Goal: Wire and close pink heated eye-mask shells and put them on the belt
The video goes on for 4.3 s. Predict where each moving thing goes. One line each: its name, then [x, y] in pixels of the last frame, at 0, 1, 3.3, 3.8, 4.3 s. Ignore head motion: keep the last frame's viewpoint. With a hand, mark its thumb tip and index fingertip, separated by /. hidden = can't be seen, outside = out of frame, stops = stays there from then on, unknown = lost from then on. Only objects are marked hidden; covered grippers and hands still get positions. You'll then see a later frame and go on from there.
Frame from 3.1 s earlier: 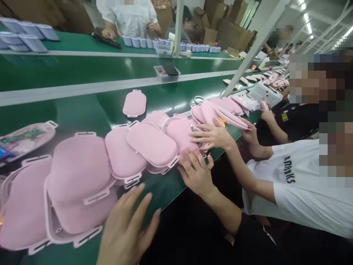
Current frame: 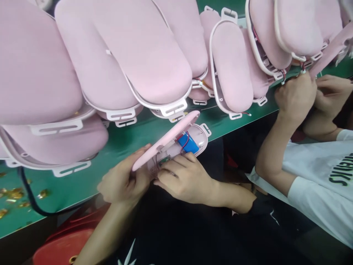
pink padded eye-mask shell: [170, 145] [167, 149] hidden [200, 139] [165, 151]
left hand: [141, 156]/[143, 147] [140, 157]/[137, 152] unknown
right hand: [158, 175]/[164, 177] [166, 161]/[165, 161] unknown

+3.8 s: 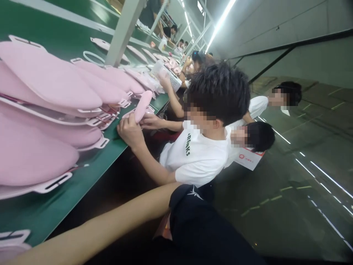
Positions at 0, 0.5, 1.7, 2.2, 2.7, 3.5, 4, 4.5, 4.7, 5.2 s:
pink padded eye-mask shell: [12, 252] hidden outside hidden hidden hidden hidden hidden hidden hidden

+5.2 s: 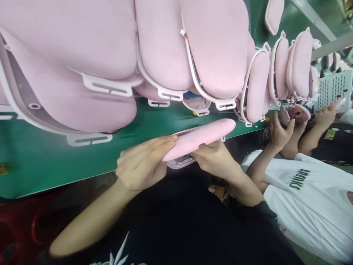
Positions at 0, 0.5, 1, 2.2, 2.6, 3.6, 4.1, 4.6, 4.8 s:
pink padded eye-mask shell: [197, 142] [194, 141] [193, 146] [190, 146] [191, 176] [200, 163] [196, 161] [214, 201] [210, 183]
left hand: [164, 147]/[175, 141] [159, 150]/[172, 139] [161, 147]/[180, 142] [174, 162]/[188, 152] [200, 207]/[180, 142] [196, 183]/[187, 146] [201, 180]/[187, 137] [226, 227]/[227, 191] [204, 179]/[211, 164]
right hand: [194, 146]/[180, 150] [189, 150]/[181, 152] [190, 155]/[180, 151] [193, 163]/[193, 139] [194, 192]/[197, 151] [219, 178]/[213, 150] [207, 188]/[198, 156] [214, 205]/[198, 189] [223, 193]/[216, 178]

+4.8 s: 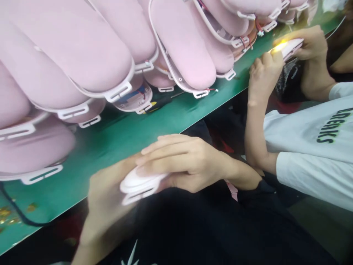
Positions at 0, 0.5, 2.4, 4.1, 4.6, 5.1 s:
pink padded eye-mask shell: [146, 179] [151, 141] [140, 131] [131, 133] outside hidden
left hand: [157, 175]/[152, 158] [141, 170]/[121, 149] [142, 154]/[132, 140] [127, 140]/[130, 131] outside outside
right hand: [155, 187]/[140, 174] [173, 148]/[160, 137] [145, 151]/[139, 140] [134, 139]/[139, 120] [170, 111]/[161, 116] [157, 112]/[160, 121]

